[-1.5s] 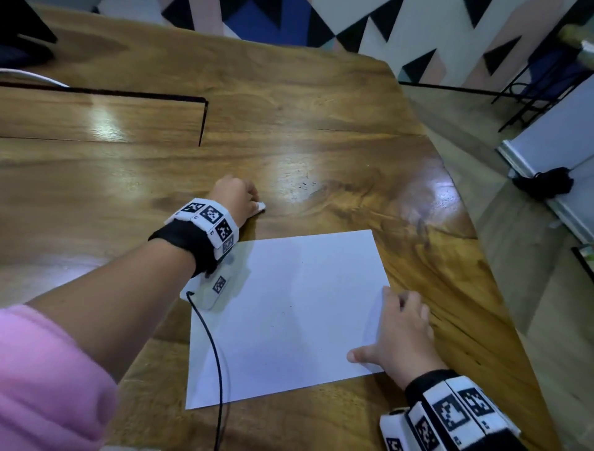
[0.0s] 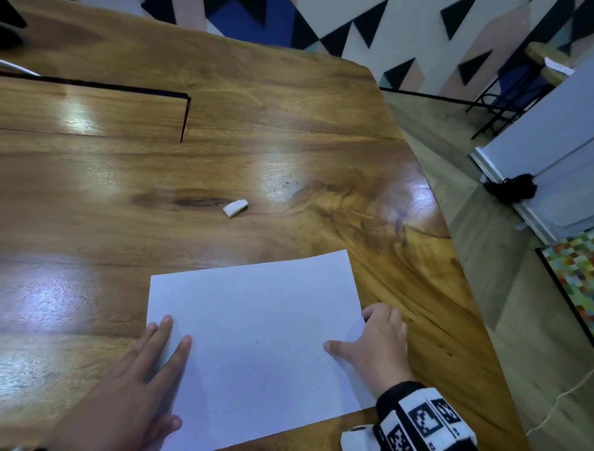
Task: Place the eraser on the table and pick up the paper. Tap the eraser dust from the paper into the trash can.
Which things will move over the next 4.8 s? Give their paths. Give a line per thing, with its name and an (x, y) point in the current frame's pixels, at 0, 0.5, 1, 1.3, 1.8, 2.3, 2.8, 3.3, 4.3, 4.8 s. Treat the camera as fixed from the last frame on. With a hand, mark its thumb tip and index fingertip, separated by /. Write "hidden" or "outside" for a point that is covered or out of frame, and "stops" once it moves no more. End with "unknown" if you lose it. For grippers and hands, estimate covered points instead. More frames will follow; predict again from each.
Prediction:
white sheet of paper: (258, 346) (274, 347) (276, 349) (252, 350) (158, 422) outside outside outside outside outside
left hand: (179, 432)/(192, 325) (179, 408)/(185, 333) (176, 347)/(189, 301) (162, 379)/(166, 346) outside outside outside outside outside outside
right hand: (323, 341)/(359, 312) (362, 324)/(358, 323) (368, 326)/(360, 320) (357, 302)/(346, 307) (276, 320)/(258, 332) outside outside (74, 449)/(50, 448) outside/(71, 447) outside

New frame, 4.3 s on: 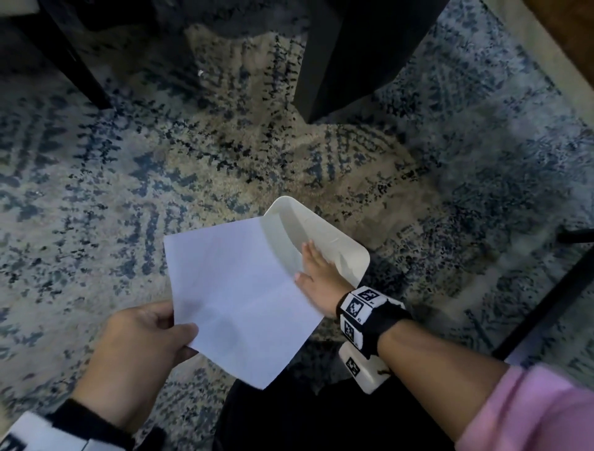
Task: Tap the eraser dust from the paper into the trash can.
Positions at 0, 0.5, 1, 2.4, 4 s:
white sheet of paper: (243, 293) (252, 289) (249, 283) (256, 306) (264, 285)
left hand: (199, 319)/(210, 304) (213, 314)/(230, 293) (215, 309)/(232, 290) (213, 332)/(243, 301) (221, 318)/(257, 287)
right hand: (294, 273)/(301, 243) (292, 282)/(292, 253) (298, 285)/(300, 254) (282, 285)/(288, 263) (241, 329)/(237, 274)

